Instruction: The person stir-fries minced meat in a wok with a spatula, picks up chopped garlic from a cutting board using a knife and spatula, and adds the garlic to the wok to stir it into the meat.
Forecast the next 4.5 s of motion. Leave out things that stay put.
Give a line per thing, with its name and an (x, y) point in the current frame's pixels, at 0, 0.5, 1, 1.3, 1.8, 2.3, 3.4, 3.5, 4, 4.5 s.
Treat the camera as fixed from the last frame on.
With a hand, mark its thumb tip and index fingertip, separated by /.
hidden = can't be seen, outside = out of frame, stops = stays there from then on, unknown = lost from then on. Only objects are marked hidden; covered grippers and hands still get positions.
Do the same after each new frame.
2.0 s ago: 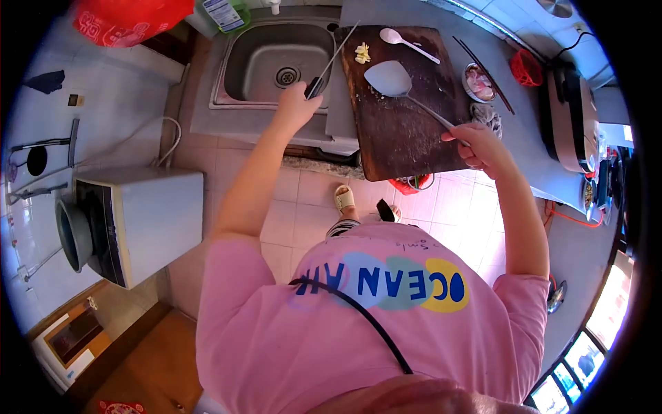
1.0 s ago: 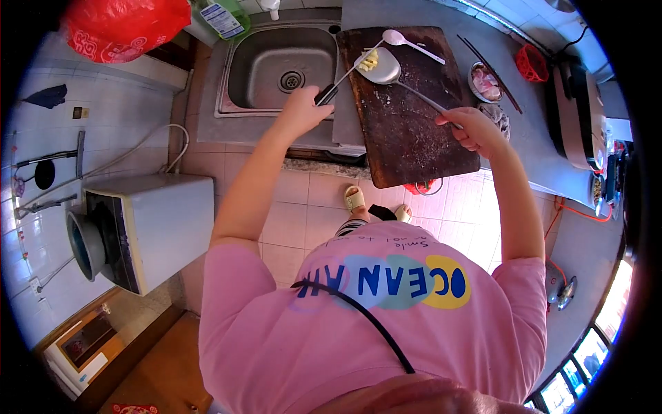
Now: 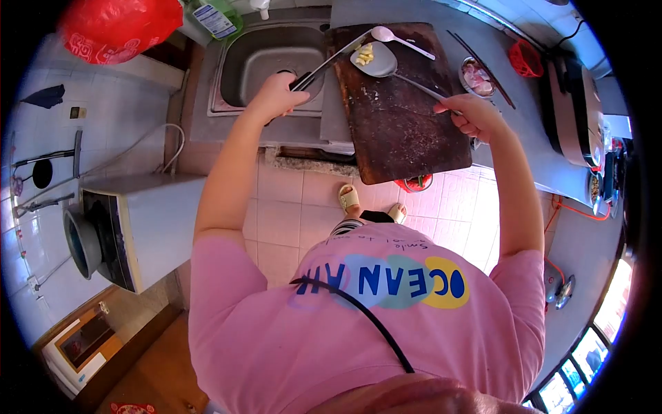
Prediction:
cleaver with black handle: (329, 61) (326, 59) (333, 68) (317, 59) (398, 100) (508, 194) hidden hidden hidden hidden
long-handled metal spatula: (407, 80) (409, 80) (405, 82) (416, 89) (498, 158) (550, 263) hidden hidden hidden hidden
chopped garlic pieces: (365, 54) (367, 56) (365, 54) (377, 56) (486, 104) (561, 222) hidden hidden (623, 173) (621, 172)
left hand: (308, 93)/(300, 92) (305, 93)/(295, 94) (311, 99)/(299, 102) (303, 97)/(291, 100) (366, 128)/(356, 116) (517, 230)/(518, 224) (607, 228)/(605, 231) (607, 219)/(606, 222) (610, 225)/(610, 226) (607, 235)/(606, 235)
right hand: (443, 98)/(440, 110) (443, 98)/(441, 110) (441, 102)/(436, 113) (456, 117)/(447, 125) (515, 217)/(503, 213) (544, 297)/(538, 292) unknown

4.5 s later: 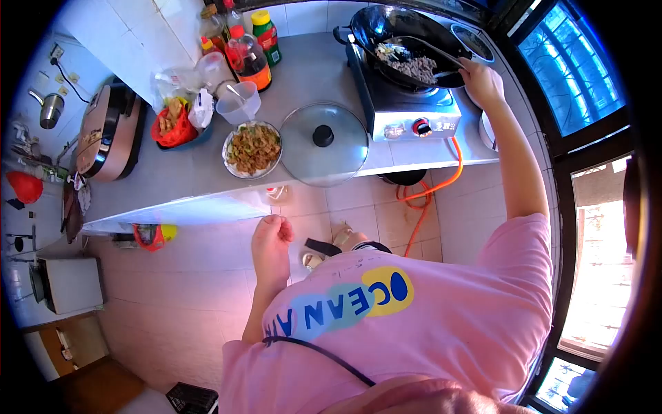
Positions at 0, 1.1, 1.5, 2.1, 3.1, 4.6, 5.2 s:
long-handled metal spatula: (427, 43) (441, 45) (427, 40) (426, 38) (426, 41) (416, 38) (431, 49)
chopped garlic pieces: (386, 51) (402, 54) (397, 53) stops
left hand: (276, 217)/(281, 217) (361, 219)/(363, 218) (346, 228)/(348, 226) (336, 229)/(337, 226) (331, 230)/(334, 230) (318, 232)/(333, 227) (326, 227)/(336, 220)
right hand: (461, 69)/(459, 57) (475, 60)/(469, 50) (461, 56)/(455, 46) (458, 54)/(455, 45) (461, 57)/(456, 46) (451, 52)/(446, 42) (466, 62)/(460, 51)

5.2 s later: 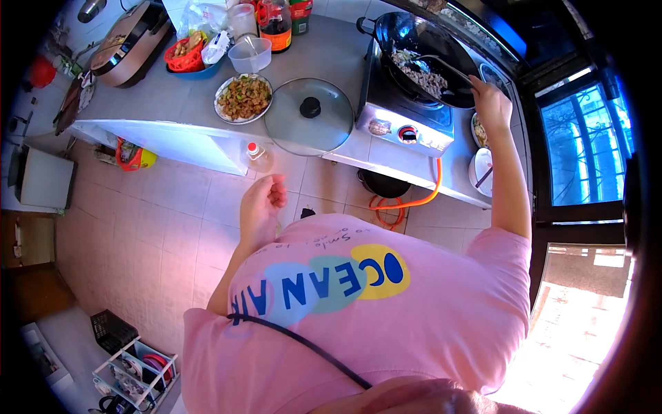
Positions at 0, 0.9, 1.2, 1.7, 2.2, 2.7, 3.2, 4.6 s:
long-handled metal spatula: (442, 61) (433, 47) (440, 54) (442, 53) (438, 57) (447, 64) (439, 58) (438, 55)
right hand: (472, 85)/(471, 73) (464, 74)/(462, 63) (468, 80)/(468, 69) (470, 80)/(468, 70) (471, 83)/(468, 71) (477, 89)/(475, 76) (472, 83)/(469, 71) (470, 80)/(466, 68)

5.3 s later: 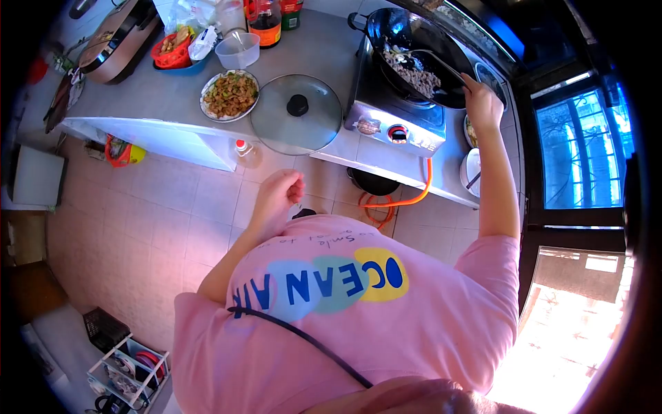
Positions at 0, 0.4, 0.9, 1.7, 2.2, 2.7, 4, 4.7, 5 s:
long-handled metal spatula: (437, 57) (438, 61) (440, 58) (432, 49) (450, 50) (458, 91) (474, 94) (466, 84) (462, 65)
left hand: (292, 171)/(297, 174) (364, 155)/(367, 161) (392, 139)/(398, 145) (382, 142)/(399, 151) (338, 152)/(351, 157) (322, 163)/(330, 169) (303, 164)/(308, 170) (310, 167)/(316, 172) (318, 167)/(323, 172)
right hand: (468, 86)/(466, 73) (471, 87)/(468, 74) (472, 84)/(472, 73) (460, 69)/(460, 59) (473, 78)/(475, 70) (490, 117)/(488, 106) (508, 119)/(505, 105) (495, 113)/(493, 101) (486, 92)/(486, 84)

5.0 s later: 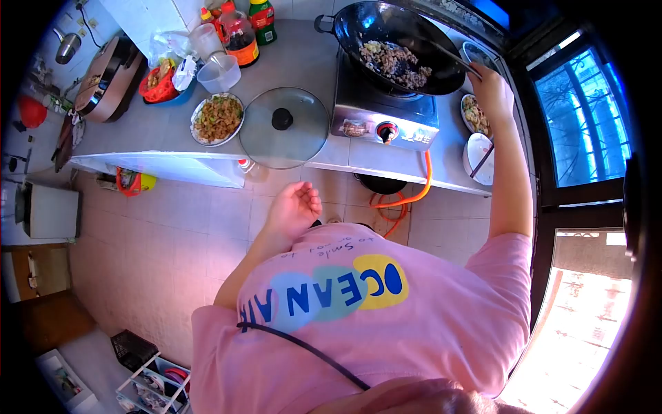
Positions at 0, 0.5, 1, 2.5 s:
long-handled metal spatula: (439, 47) (454, 63) (425, 47) (434, 67)
left hand: (302, 179)/(307, 184) (328, 167)/(331, 172) (352, 160)/(356, 164) (381, 139)/(394, 142)
right hand: (469, 71)/(469, 61) (480, 89)/(482, 85) (461, 79)/(461, 68) (482, 151)/(484, 148)

